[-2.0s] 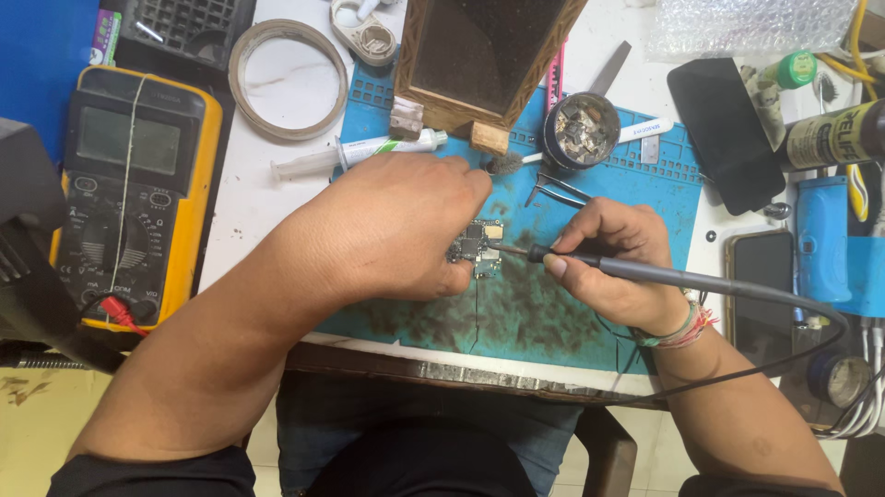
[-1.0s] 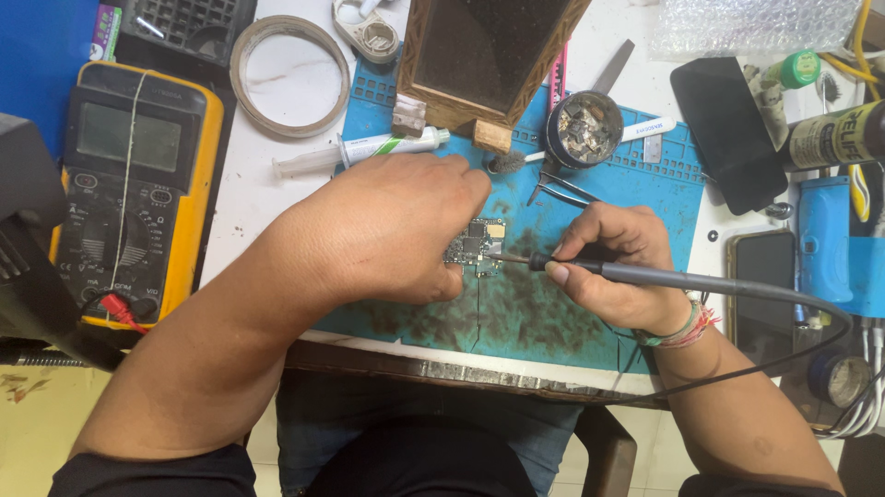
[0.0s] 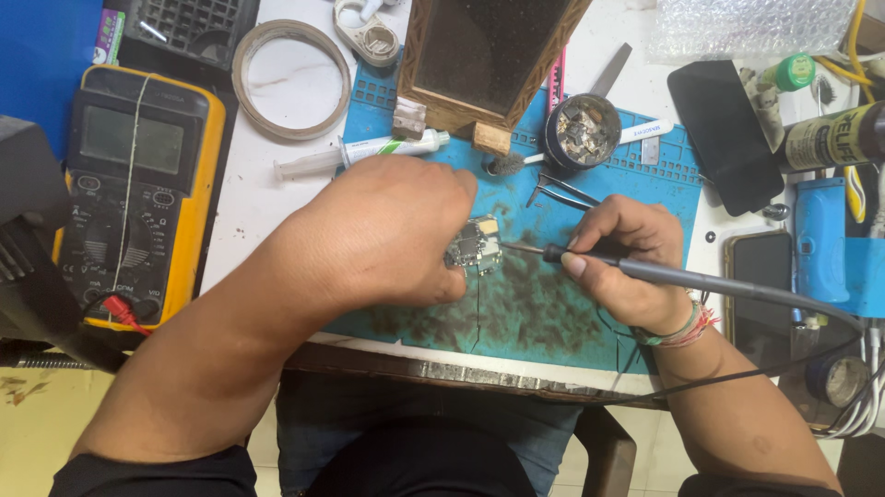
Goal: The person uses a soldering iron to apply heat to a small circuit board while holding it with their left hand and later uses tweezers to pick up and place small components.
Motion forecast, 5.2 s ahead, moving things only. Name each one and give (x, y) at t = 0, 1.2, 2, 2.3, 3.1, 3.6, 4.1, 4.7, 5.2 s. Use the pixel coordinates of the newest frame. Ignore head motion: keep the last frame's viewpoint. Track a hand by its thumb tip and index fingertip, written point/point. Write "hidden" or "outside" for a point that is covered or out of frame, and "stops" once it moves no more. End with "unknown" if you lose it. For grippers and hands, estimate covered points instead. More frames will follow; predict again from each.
grey soldering iron: (642, 271) (619, 281) stops
left hand: (446, 281)/(438, 218) (458, 285)/(469, 197) stops
right hand: (574, 256)/(587, 252) (547, 271)/(558, 264) (546, 273)/(559, 266) stops

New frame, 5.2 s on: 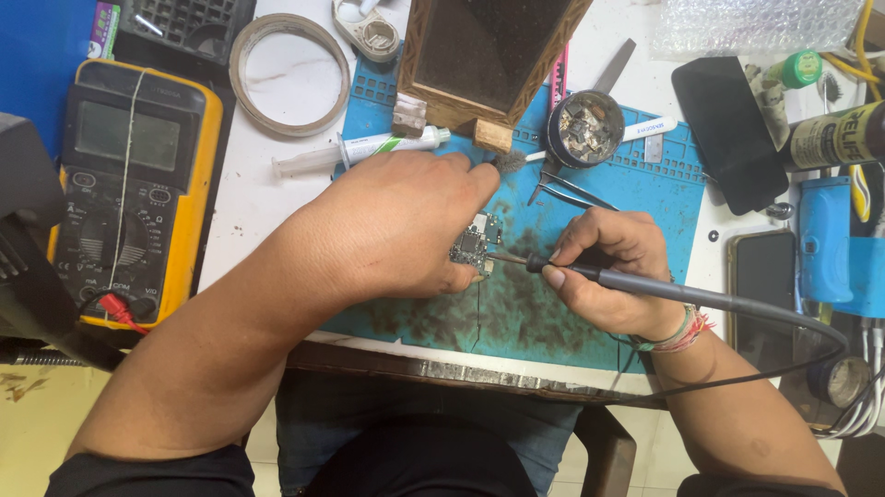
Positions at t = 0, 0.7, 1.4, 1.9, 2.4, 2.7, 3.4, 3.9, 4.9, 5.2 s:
grey soldering iron: (626, 282) (626, 282) (626, 279) (629, 279) (633, 281) (630, 279) (630, 281) (632, 280) (630, 304) (606, 333)
right hand: (553, 271)/(568, 267) (554, 271)/(568, 267) (555, 271)/(567, 264) (558, 266)/(569, 262) (562, 271)/(576, 267) (558, 271)/(573, 267) (558, 272)/(573, 268) (559, 271)/(572, 266) (568, 264)/(577, 255) (565, 295)/(561, 280)

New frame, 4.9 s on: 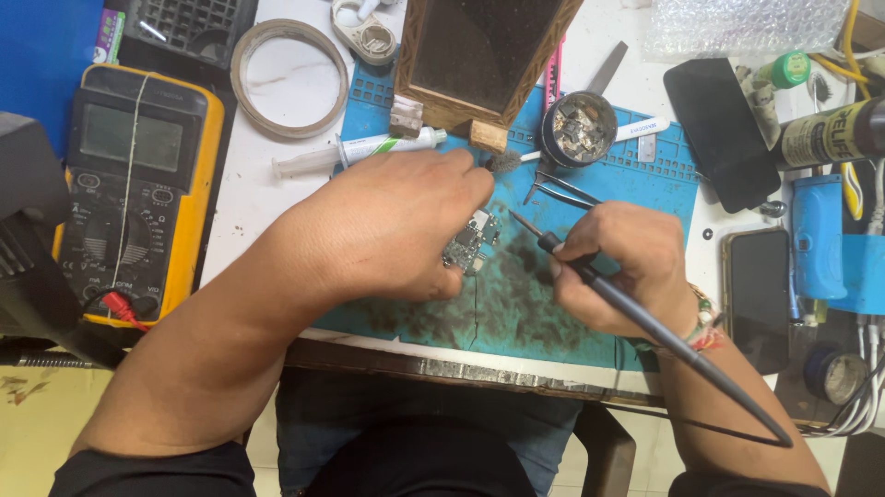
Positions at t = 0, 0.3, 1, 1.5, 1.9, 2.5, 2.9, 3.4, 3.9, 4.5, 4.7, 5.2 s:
grey soldering iron: (625, 304) (601, 332) (622, 274) stops
left hand: (446, 283)/(462, 204) (448, 279)/(458, 189) (435, 264)/(440, 186) (445, 267)/(466, 199) (444, 267)/(465, 198) (444, 267)/(468, 198) (443, 268)/(468, 197) stops
right hand: (563, 264)/(572, 255) (560, 295)/(556, 280) (550, 269)/(558, 260) stops

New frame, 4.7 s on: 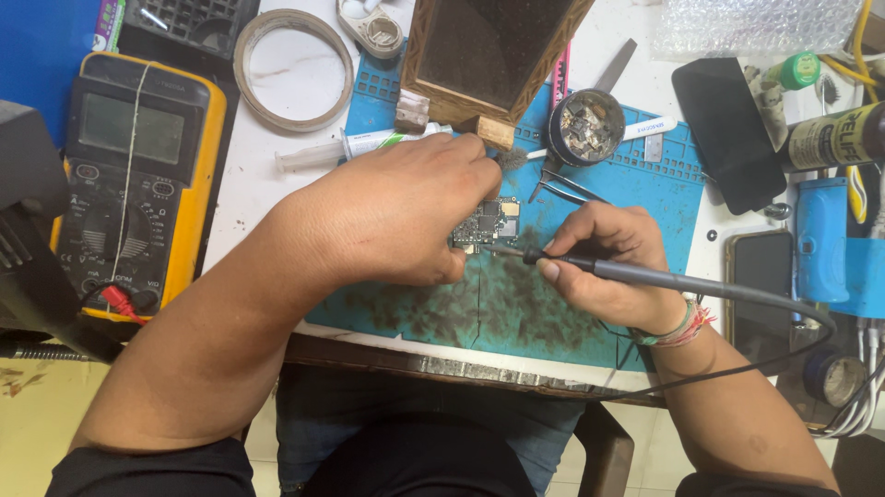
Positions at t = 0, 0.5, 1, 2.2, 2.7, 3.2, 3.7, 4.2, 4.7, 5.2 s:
grey soldering iron: (624, 272) (626, 272) (625, 272) (626, 273) (626, 273) (627, 274) (624, 275) (689, 255) (702, 214) (721, 244)
right hand: (550, 267)/(560, 261) (551, 267)/(561, 259) (551, 267)/(562, 262) (553, 268)/(564, 264) (554, 267)/(565, 261) (553, 267)/(563, 262) (551, 268)/(560, 264) (623, 212)/(639, 213) (638, 161)/(647, 165) (646, 191)/(659, 194)

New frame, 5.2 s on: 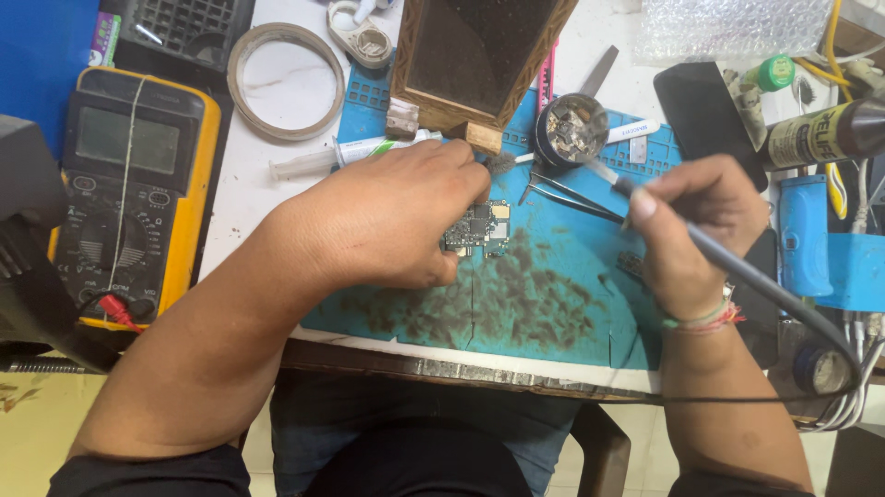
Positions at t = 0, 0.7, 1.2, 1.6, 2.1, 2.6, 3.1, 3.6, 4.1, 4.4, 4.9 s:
grey soldering iron: (707, 246) (617, 276) stops
right hand: (633, 196)/(646, 199) (547, 272)/(556, 268) stops

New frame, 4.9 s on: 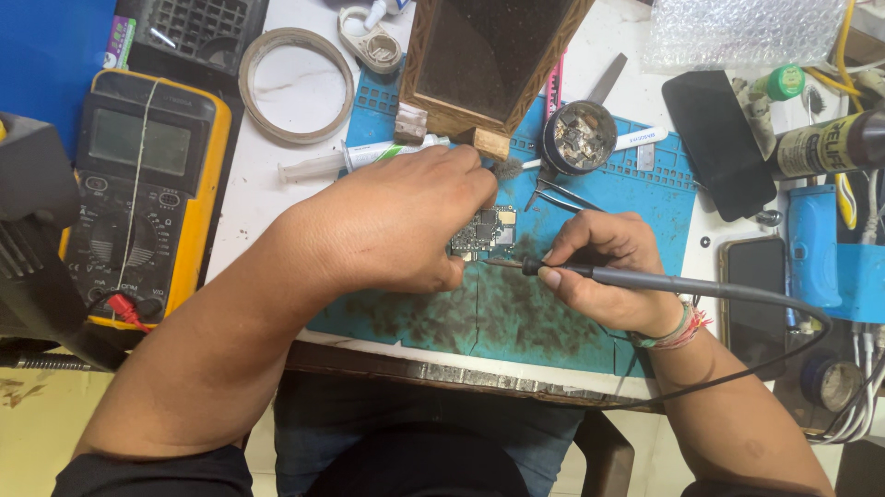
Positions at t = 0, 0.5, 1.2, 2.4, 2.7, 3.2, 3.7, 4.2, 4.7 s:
grey soldering iron: (622, 277) (622, 279) (625, 277) (634, 250) stops
right hand: (551, 273)/(560, 271) (552, 275)/(561, 273) (555, 272)/(563, 268) (566, 221)/(577, 212) stops

